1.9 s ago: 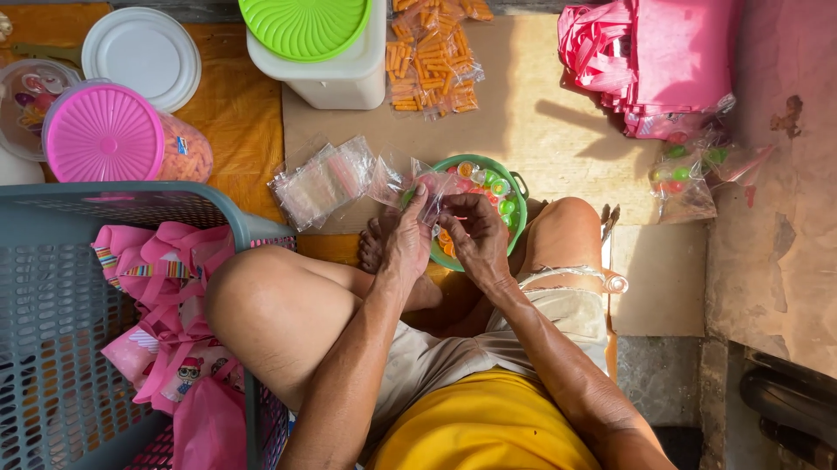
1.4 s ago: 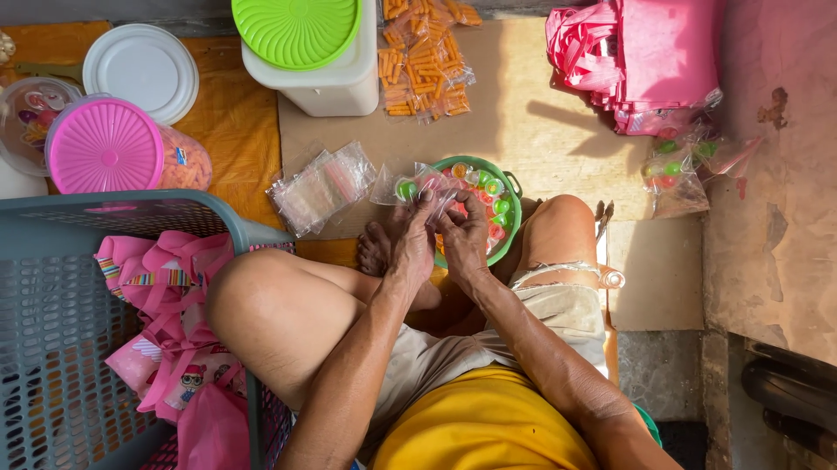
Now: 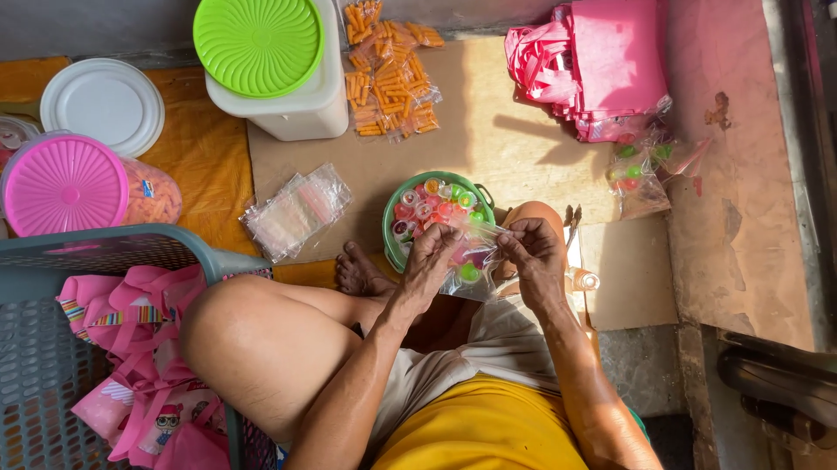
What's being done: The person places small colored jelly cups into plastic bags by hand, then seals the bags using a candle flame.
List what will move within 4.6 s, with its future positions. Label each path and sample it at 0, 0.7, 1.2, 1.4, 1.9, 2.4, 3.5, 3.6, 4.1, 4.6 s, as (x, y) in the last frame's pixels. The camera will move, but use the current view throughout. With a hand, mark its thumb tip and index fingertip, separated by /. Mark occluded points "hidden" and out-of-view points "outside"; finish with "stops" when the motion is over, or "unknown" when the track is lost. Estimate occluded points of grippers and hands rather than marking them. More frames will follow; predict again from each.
clear plastic bag: (473, 258) (483, 254) (491, 254) (494, 255) (497, 250) (511, 251) (554, 268) stops
left hand: (458, 232)/(461, 241) (472, 235)/(472, 238) (482, 233)/(479, 239) (482, 233)/(478, 240) (483, 239)/(476, 218) (502, 249)/(488, 223) (543, 257)/(540, 229) (541, 258)/(541, 229) (541, 250)/(538, 232) (535, 254)/(531, 229)
right hand: (499, 235)/(510, 225) (513, 235)/(527, 228) (519, 233)/(537, 226) (522, 232)/(540, 226) (515, 234)/(535, 227) (532, 241)/(551, 235) (572, 252)/(590, 248) (568, 254)/(587, 249) (571, 261)/(595, 253) (570, 255)/(588, 251)

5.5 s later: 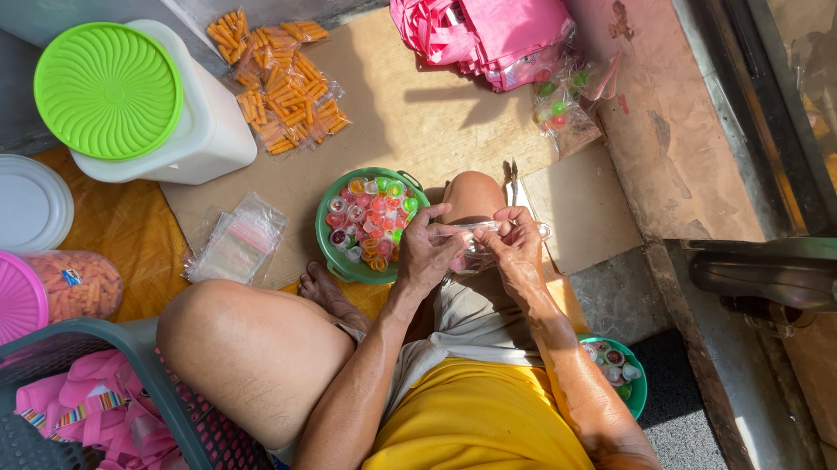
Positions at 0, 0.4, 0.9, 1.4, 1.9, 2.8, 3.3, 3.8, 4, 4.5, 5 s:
clear plastic bag: (472, 245) (473, 248) (471, 245) (457, 241) (445, 249) (416, 236) (563, 111) stops
clear plastic bag: hidden hidden hidden hidden hidden hidden hidden hidden (236, 242) (205, 259) (218, 250)
green jelly cup: hidden hidden hidden hidden hidden (392, 234) (522, 89) hidden hidden hidden hidden
left hand: (466, 239)/(450, 206) (469, 245)/(452, 206) (451, 238)/(441, 212) (426, 235)/(423, 220) (424, 239)/(422, 245) (352, 209)/(368, 229) (124, 287)/(112, 250) (247, 240)/(229, 251) (240, 250)/(235, 251) (203, 269)/(206, 270) (224, 261)/(223, 261)
right hand: (481, 230)/(500, 217) (478, 231)/(496, 219) (485, 229)/(505, 225) (467, 248)/(481, 219) (425, 251)/(433, 235) (407, 269)/(416, 213) (568, 155)/(553, 166) (481, 205)/(489, 204) (475, 197)/(481, 202) (399, 209)/(411, 196) (247, 252)/(229, 235)

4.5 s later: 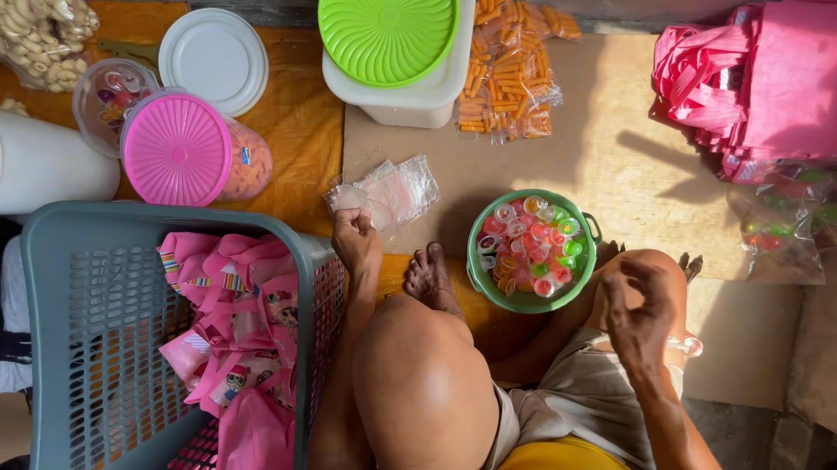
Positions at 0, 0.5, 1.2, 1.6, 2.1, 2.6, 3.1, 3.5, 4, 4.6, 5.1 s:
clear plastic bag: (368, 205) (371, 196) (347, 159) (452, 175) (545, 253) (504, 273) (470, 257) (465, 253) (471, 250) (501, 263) (481, 254)
left hand: (362, 213)/(363, 215) (371, 210)/(370, 209) (342, 161)/(338, 162) (437, 187)/(442, 186) (558, 284)/(565, 276) (527, 281)/(449, 265) (493, 242)/(493, 235) (482, 242)/(484, 238) (486, 241)/(490, 233) (528, 255)/(519, 243) (496, 244)/(493, 235)
right hand: (605, 272)/(622, 264) (417, 224)/(407, 199) (381, 203)/(380, 181) (463, 180)/(464, 158) (601, 274)/(613, 260) (538, 289)/(550, 270) (546, 267)/(550, 260) (505, 291)/(511, 281) (532, 280)/(538, 255) (531, 270)/(528, 262) (518, 287)/(514, 267)

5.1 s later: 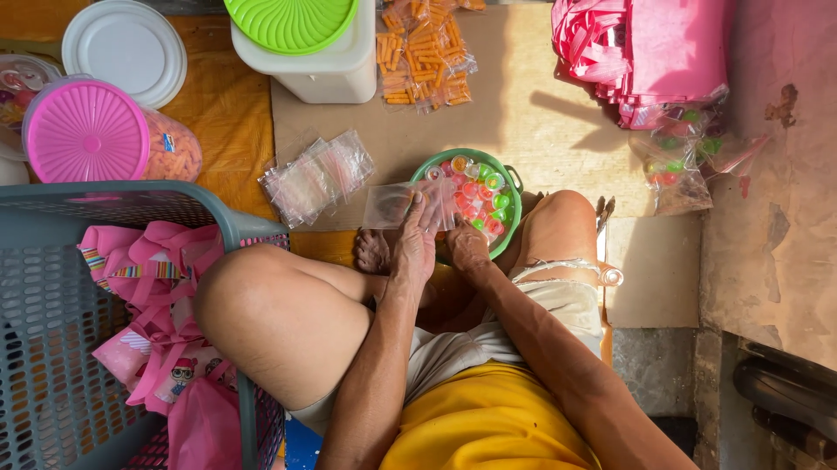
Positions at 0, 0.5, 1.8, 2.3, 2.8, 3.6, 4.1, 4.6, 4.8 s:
clear plastic bag: (411, 205) (411, 204) (411, 204) (411, 205) (425, 208) (443, 207) (486, 224) (511, 253) (532, 263)
orange jelly cup: hidden (419, 195) (410, 196) (410, 198) (428, 195) (420, 196) (461, 226) (491, 263) (502, 278)
red jelly cup: hidden (471, 202) hidden hidden hidden hidden hidden (496, 268) (518, 283)
green jelly cup: hidden hidden hidden (499, 190) (451, 201) (444, 199) (481, 220) (498, 246) (515, 264)
left hand: (422, 192)/(420, 187) (427, 192)/(420, 189) (422, 191)/(417, 190) (422, 191)/(419, 189) (437, 200)/(432, 196) (441, 200)/(438, 190) (421, 201)/(472, 189) (505, 249)/(504, 223) (532, 256)/(534, 248)
right hand: (457, 241)/(452, 225) (466, 209)/(483, 197) (497, 194)/(502, 194) (489, 208)/(493, 200) (443, 213)/(454, 214) (472, 216)/(460, 209) (519, 206)/(523, 204) (542, 245)/(545, 248) (557, 253)/(568, 245)

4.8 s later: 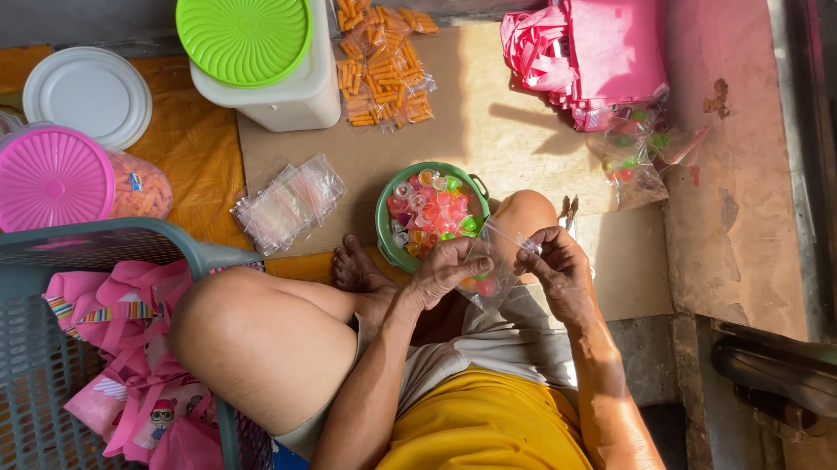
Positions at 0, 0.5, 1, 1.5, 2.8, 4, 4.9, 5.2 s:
clear plastic bag: (494, 265) (519, 264) (510, 266) (501, 265) (473, 260) (651, 159) stops
orange jelly cup: (468, 282) hidden hidden hidden hidden (640, 153) stops
green jelly cup: (479, 268) (521, 272) (517, 275) (508, 276) (478, 261) hidden hidden hidden
left hand: (493, 258)/(495, 251) (534, 245)/(533, 248) (529, 246)/(530, 250) (523, 250)/(520, 258) (465, 256)/(452, 232) (307, 285)/(284, 262) (323, 210)/(300, 212) (312, 221)/(306, 220)
right hand: (517, 254)/(526, 244) (568, 254)/(580, 249) (567, 251)/(579, 249) (543, 253)/(564, 247) (503, 256)/(524, 245) (608, 232)/(618, 227) (566, 229)/(568, 229) (567, 231)/(565, 233)

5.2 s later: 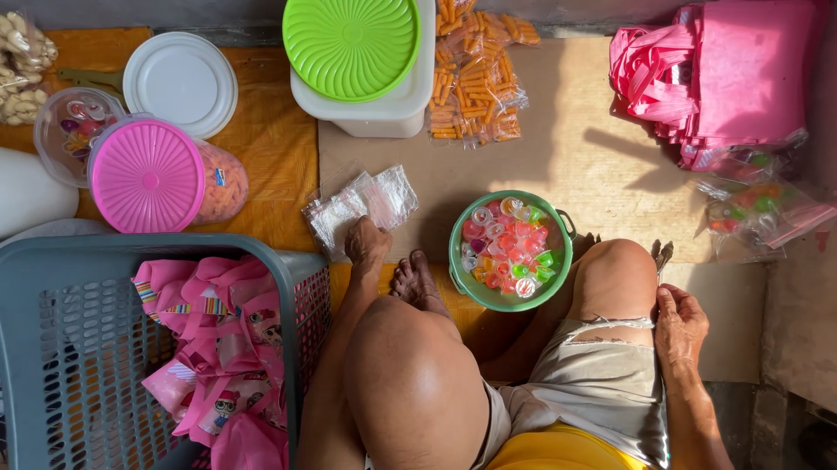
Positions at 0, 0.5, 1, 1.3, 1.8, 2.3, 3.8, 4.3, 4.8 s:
clear plastic bag: (377, 206) (431, 205) (550, 284) (518, 272) (519, 252) (471, 244) (470, 225) (472, 242) (464, 233)
left hand: (382, 233)/(375, 231) (420, 219)/(426, 220) (542, 313)/(531, 328) (545, 313)/(537, 325) (516, 275)/(520, 272) (491, 238)/(480, 230) (496, 232)/(484, 224) (470, 227)/(461, 221) (487, 232)/(472, 226)
right hand: (664, 290)/(659, 289) (544, 261)/(543, 244) (559, 293)/(552, 298) (539, 292)/(552, 284) (565, 247)/(563, 239) (530, 276)/(528, 270) (507, 248)/(512, 244) (467, 278)/(468, 270) (491, 264)/(513, 251)

